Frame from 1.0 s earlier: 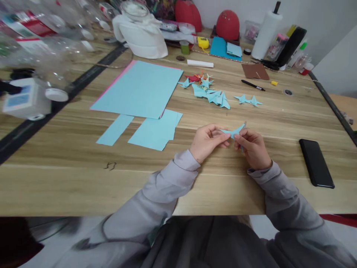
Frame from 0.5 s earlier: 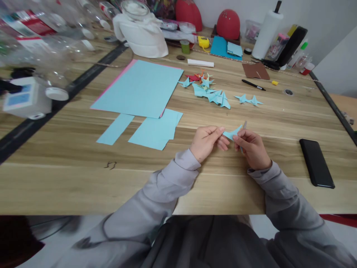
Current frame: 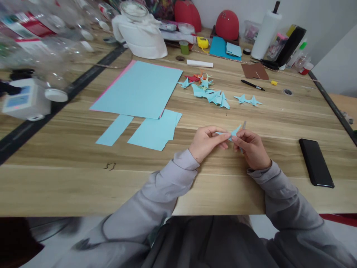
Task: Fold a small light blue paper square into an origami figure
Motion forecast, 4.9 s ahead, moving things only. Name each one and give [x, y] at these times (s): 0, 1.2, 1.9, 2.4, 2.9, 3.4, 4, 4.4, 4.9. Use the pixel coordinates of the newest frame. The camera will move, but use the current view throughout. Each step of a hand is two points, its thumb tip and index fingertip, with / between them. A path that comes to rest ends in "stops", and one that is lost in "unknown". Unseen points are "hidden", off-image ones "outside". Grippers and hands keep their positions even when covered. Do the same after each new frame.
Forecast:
light blue origami figure: [233, 135] [226, 139] [225, 137] [224, 136] [224, 138] [229, 132] [229, 133] stops
left hand: [233, 132]/[228, 135] [232, 131]/[229, 141] [232, 134]/[225, 137] [229, 131]/[221, 136] [229, 127]/[226, 140] [233, 136]/[226, 131] [232, 139]/[225, 132] [231, 141]/[225, 137] [231, 141]/[225, 136]
right hand: [232, 138]/[236, 142] [226, 144]/[229, 148] [229, 138]/[228, 147] [234, 132]/[230, 137] [228, 138]/[229, 143] [231, 136]/[232, 132] [229, 140]/[233, 135] [227, 142]/[231, 136] [228, 140]/[231, 136]

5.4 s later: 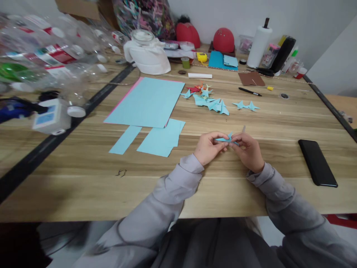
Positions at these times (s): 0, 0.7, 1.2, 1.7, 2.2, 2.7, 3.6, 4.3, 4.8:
right hand: [228, 143]/[231, 144] [230, 143]/[232, 141] [229, 143]/[232, 144] [230, 143]/[233, 142] [230, 141]/[232, 139] [230, 140]/[232, 136] [232, 140]/[235, 138] [233, 139]/[236, 135] [235, 138]/[237, 137]

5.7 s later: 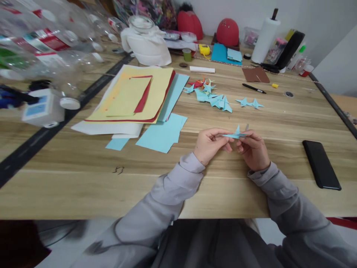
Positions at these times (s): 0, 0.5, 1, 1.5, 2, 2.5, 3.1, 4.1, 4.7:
left hand: [234, 139]/[233, 134] [231, 138]/[233, 135] [224, 133]/[226, 131] [240, 142]/[237, 142] [240, 145]/[235, 144] [240, 143]/[235, 146] [238, 143]/[234, 148] [236, 145]/[234, 129] [238, 141]/[233, 139]
right hand: [240, 138]/[243, 137] [240, 139]/[243, 138] [241, 138]/[244, 137] [236, 144]/[236, 145] [238, 143]/[238, 142] [240, 140]/[238, 137] [237, 139]/[238, 145] [238, 136]/[237, 148] [235, 141]/[238, 139]

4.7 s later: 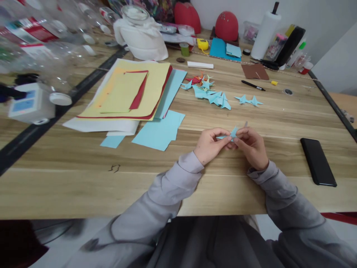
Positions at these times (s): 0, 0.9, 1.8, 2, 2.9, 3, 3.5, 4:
right hand: [234, 139]/[237, 136] [233, 140]/[237, 139] [234, 141]/[235, 142] [233, 142]/[238, 142] [235, 139]/[234, 148] [234, 140]/[234, 148] [233, 139]/[234, 147] [234, 137]/[235, 145]

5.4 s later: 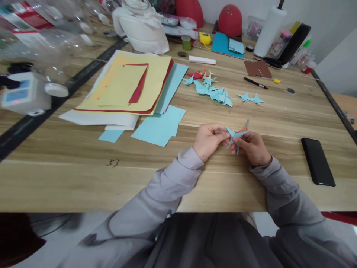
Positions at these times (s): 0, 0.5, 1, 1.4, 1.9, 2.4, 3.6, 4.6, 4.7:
left hand: [234, 134]/[231, 136] [237, 135]/[231, 137] [239, 133]/[232, 137] [234, 126]/[232, 135] [232, 135]/[233, 133] [232, 135]/[231, 133] [231, 127]/[228, 131] [231, 122]/[229, 134] [240, 133]/[231, 138]
right hand: [232, 139]/[231, 145] [231, 140]/[232, 145] [232, 139]/[234, 144] [234, 137]/[235, 144] [235, 140]/[237, 144] [237, 139]/[239, 144] [236, 138]/[239, 141] [235, 138]/[238, 141] [233, 140]/[236, 144]

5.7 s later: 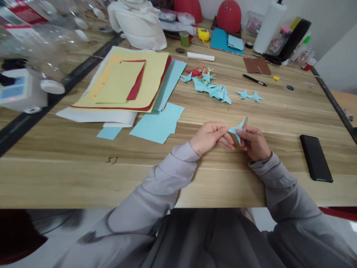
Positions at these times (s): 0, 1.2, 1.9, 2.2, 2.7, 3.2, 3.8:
light blue origami figure: [237, 131] [229, 133] [228, 136] [231, 134] [233, 137] stops
left hand: [234, 127]/[231, 137] [237, 136]/[231, 138] [238, 139]/[232, 140] [238, 138]/[229, 144] [240, 141]/[234, 148] [243, 146]/[232, 152] [242, 142]/[231, 151]
right hand: [235, 130]/[243, 141] [233, 134]/[234, 141] [232, 135]/[234, 143] [233, 133]/[237, 145] [233, 136]/[237, 151] [231, 139]/[237, 161] [233, 138]/[237, 158]

